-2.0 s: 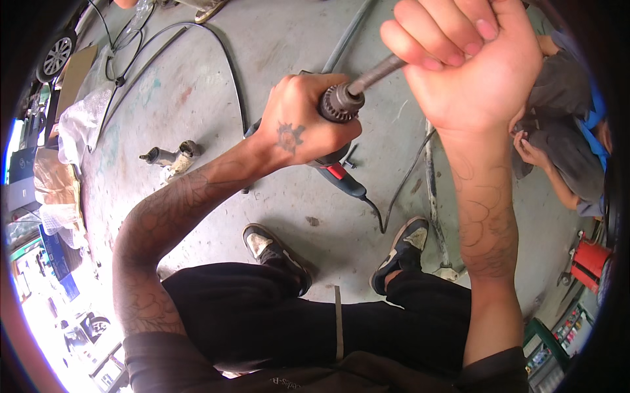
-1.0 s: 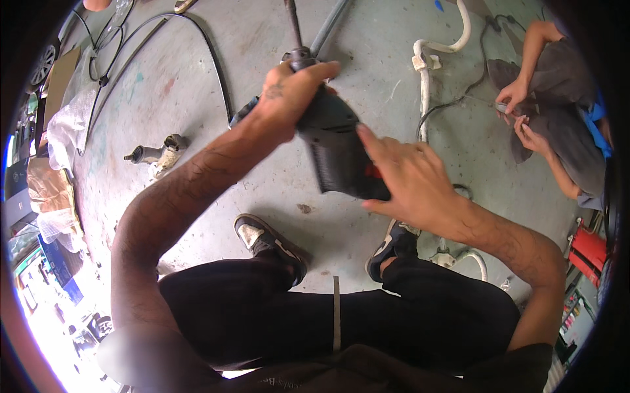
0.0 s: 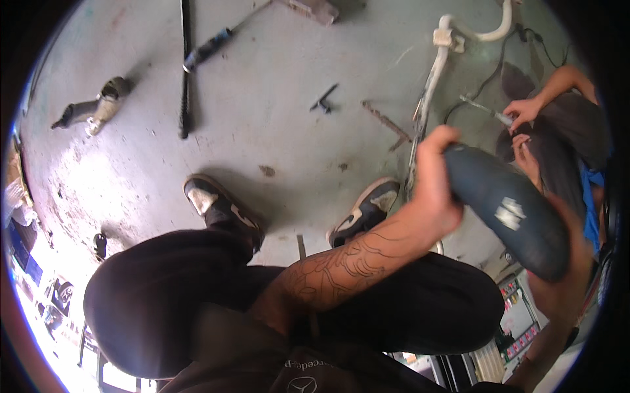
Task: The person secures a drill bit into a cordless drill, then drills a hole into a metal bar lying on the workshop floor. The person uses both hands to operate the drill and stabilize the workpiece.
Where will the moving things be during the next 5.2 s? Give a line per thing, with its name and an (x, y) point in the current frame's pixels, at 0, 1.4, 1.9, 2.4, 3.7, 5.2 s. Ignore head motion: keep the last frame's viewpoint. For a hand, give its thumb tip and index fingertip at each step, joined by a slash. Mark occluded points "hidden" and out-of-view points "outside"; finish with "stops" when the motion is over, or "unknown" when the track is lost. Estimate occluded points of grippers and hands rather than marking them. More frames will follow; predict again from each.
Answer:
dark teal electric drill with red trigger: (504, 204) (486, 205) (499, 214) (482, 191) (472, 203) (399, 186)
long twist drill bit: (387, 121) (452, 129) (392, 118) (380, 115) (372, 81) (413, 90)
black T-shaped chuck key: (324, 99) (324, 99) (324, 99) (324, 99) (324, 99) (472, 189)
left hand: (450, 125)/(469, 143) (449, 133)/(445, 129) (430, 164)/(426, 150) (422, 144)/(425, 131) (389, 87)/(422, 97) (420, 112)/(420, 136)
right hand: (534, 255)/(549, 199) (484, 252)/(480, 217) (506, 257)/(525, 231) (522, 249)/(533, 195) (469, 260)/(475, 225) (435, 173)/(438, 162)

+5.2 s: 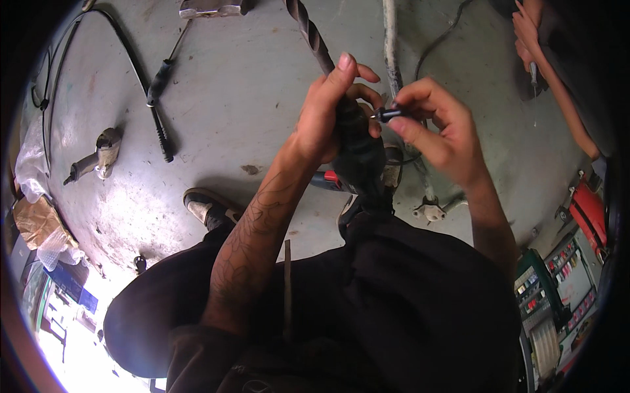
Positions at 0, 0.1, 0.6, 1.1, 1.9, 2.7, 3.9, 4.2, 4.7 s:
dark teal electric drill with red trigger: (359, 152) (367, 151) (376, 152) (377, 160) (377, 176) (376, 157) (371, 172) (365, 167) (362, 170)
long twist drill bit: (310, 31) (325, 30) (355, 44) (361, 51) (396, 61) (451, 154) (490, 226) (482, 233) (498, 214)
black T-shaped chuck key: (389, 115) (389, 114) (396, 117) (399, 123) (415, 145) hidden hidden hidden hidden
left hand: (340, 52)/(376, 82) (358, 58)/(384, 84) (393, 72)/(409, 92) (395, 77)/(412, 92) (418, 93)/(430, 118) (439, 135)/(447, 96) (427, 181)/(432, 159) (428, 185)/(434, 163) (426, 174)/(425, 154)
right hand: (398, 121)/(398, 105) (397, 123)/(399, 112) (406, 128)/(405, 124) (410, 116)/(397, 105) (425, 131)/(419, 146) (434, 116)/(419, 107) (448, 152)/(434, 147) (447, 151)/(438, 140) (447, 152)/(442, 160)

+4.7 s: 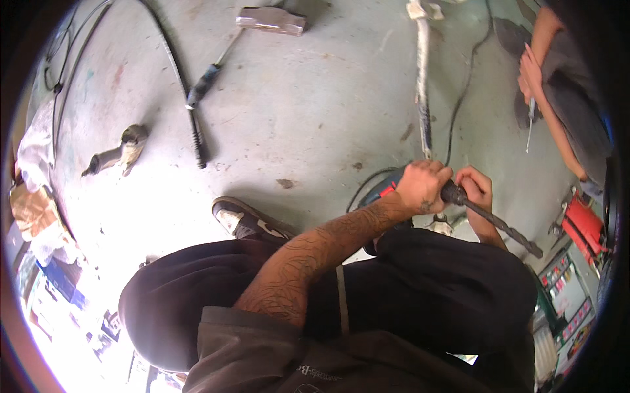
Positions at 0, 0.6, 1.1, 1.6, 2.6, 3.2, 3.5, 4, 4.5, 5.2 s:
dark teal electric drill with red trigger: (392, 189) (401, 185) (431, 169) (415, 208) (410, 149) (376, 134) (373, 146) (383, 156) (386, 162) (392, 162)
long twist drill bit: (502, 227) (477, 226) (431, 132) (354, 221) (347, 79) (300, 52) (315, 60) (340, 55) (355, 58) (375, 60)
black T-shaped chuck key: hidden hidden (447, 159) (440, 147) (422, 120) (382, 89) (384, 101) (395, 112) (402, 115) (410, 114)
left hand: (445, 195)/(446, 177) (442, 200)/(444, 174) (435, 165)/(431, 154) (411, 192)/(412, 183) (417, 109)/(408, 127) (364, 69)/(373, 94) (370, 84)/(374, 105) (350, 80)/(385, 99) (361, 84)/(399, 104) (380, 93)/(408, 105)
right hand: (464, 176)/(460, 183) (453, 173)/(448, 173) (455, 165)/(442, 158) (426, 192)/(416, 193) (425, 142)/(425, 121) (393, 118)/(391, 112) (396, 109)/(392, 108) (401, 124)/(398, 92) (398, 116)/(396, 119) (405, 115)/(403, 117)

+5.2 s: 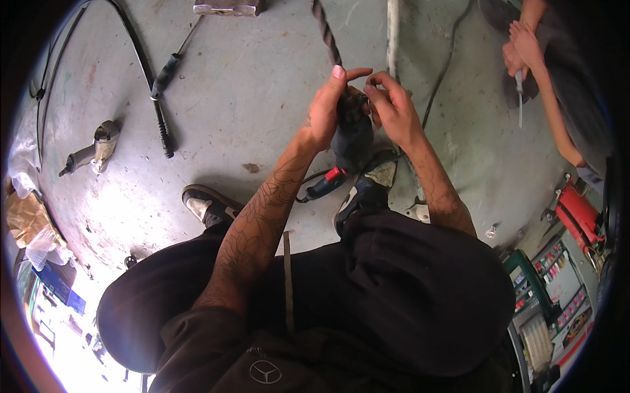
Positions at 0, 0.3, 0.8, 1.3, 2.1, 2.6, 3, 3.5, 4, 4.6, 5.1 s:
dark teal electric drill with red trigger: (352, 140) (354, 141) (364, 154) (365, 151) (363, 178) (355, 179) (357, 177) (370, 202) (367, 206) (365, 200) (355, 197)
long twist drill bit: (327, 31) (322, 32) (317, 55) (312, 58) (415, 151) (470, 241) (471, 242) (499, 145) (500, 184) (460, 116) (469, 184)
black T-shaped chuck key: (372, 86) (372, 85) (371, 94) (375, 100) hidden hidden hidden (442, 143) (440, 158) (428, 153) (420, 149)
left hand: (331, 64)/(370, 77) (353, 73)/(369, 82) (353, 91)/(355, 108) (351, 95)/(354, 112) (387, 191)/(392, 164) (409, 191)/(414, 178) (409, 194)/(413, 184) (416, 179)/(414, 167) (410, 187)/(406, 175) (411, 179)/(404, 170) (396, 180)/(393, 170)
right hand: (365, 87)/(364, 90) (368, 87)/(370, 93) (370, 93)/(372, 95) (370, 97)/(370, 101) (407, 126)/(403, 142) (419, 162)/(404, 152) (423, 163)/(406, 161) (428, 125)/(415, 112) (425, 134)/(413, 131) (418, 132)/(406, 130) (407, 143)/(394, 143)

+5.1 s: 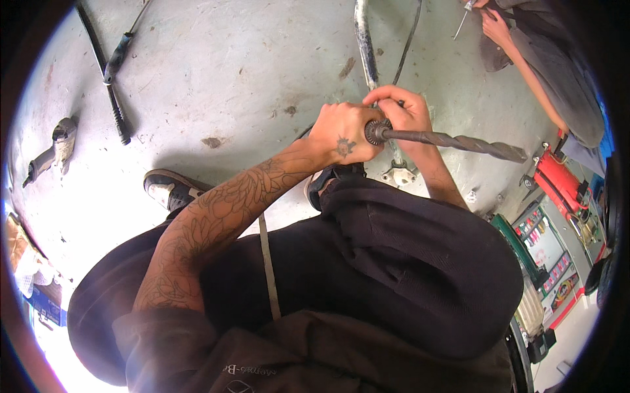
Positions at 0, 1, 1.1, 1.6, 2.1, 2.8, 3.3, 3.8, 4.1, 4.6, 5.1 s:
dark teal electric drill with red trigger: (330, 162) (330, 107) (325, 103) (306, 66) (325, 78) (334, 86) (325, 74) (334, 81) (322, 87) (309, 99) (291, 87)
long twist drill bit: (455, 142) (425, 6) (424, 0) outside outside outside outside outside outside (471, 64) (476, 114)
black T-shaped chuck key: (399, 106) (400, 68) (380, 54) (360, 10) (371, 5) (395, 15) (385, 16) (388, 12) (381, 22) (378, 82) (398, 81)
left hand: (374, 141)/(370, 130) (378, 58)/(355, 55) (372, 46)/(349, 44) (338, 13)/(322, 8) (355, 28)/(346, 28) (378, 32)/(355, 20) (360, 24)/(348, 14) (360, 28)/(350, 20) (346, 29)/(340, 20) (363, 67)/(359, 51) (368, 101)/(360, 85)
right hand: (385, 99)/(369, 100) (398, 73)/(407, 58) (377, 61)/(385, 50) (358, 12)/(365, 4) (376, 17)/(378, 1) (391, 10)/(388, 7) (411, 3)/(385, 11) (413, 5)/(389, 42) (400, 7)/(381, 44) (390, 19)/(383, 54) (378, 48)/(390, 82)

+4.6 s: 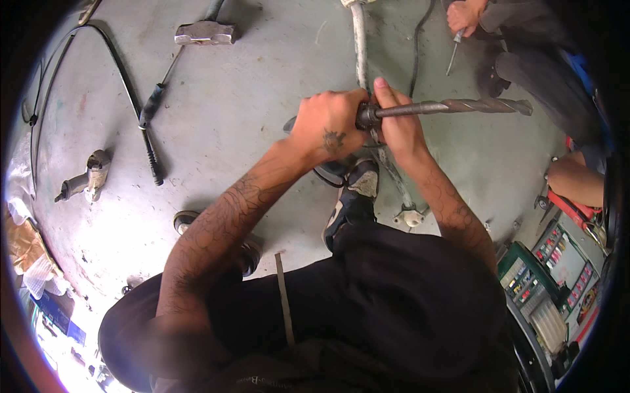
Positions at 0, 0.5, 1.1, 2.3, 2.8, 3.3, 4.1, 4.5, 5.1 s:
dark teal electric drill with red trigger: (320, 157) (304, 147) (310, 159) (341, 175) (333, 181) (335, 177) (333, 175) (327, 158) (301, 149)
long twist drill bit: (455, 106) (464, 153) (465, 185) (442, 174) (439, 193) (437, 195) (446, 168) (467, 169) (439, 52)
black T-shaped chuck key: (376, 138) (392, 135) (393, 148) (382, 128) (369, 135) (377, 137) (384, 130) (401, 132) hidden
left hand: (363, 125)/(359, 111) (369, 156)/(361, 142) (372, 172)/(367, 156) (363, 153)/(355, 134) (356, 155)/(349, 138) (364, 154)/(364, 139) (368, 150)/(367, 136) (378, 150)/(377, 137) (340, 110)/(330, 100)
right hand: (380, 80)/(379, 112) (372, 109)/(385, 137) (383, 129)/(395, 146) (393, 101)/(375, 90) (370, 108)/(357, 115) (387, 115)/(377, 122) (400, 95)/(391, 125) (419, 95)/(407, 128) (510, 83)/(497, 73)

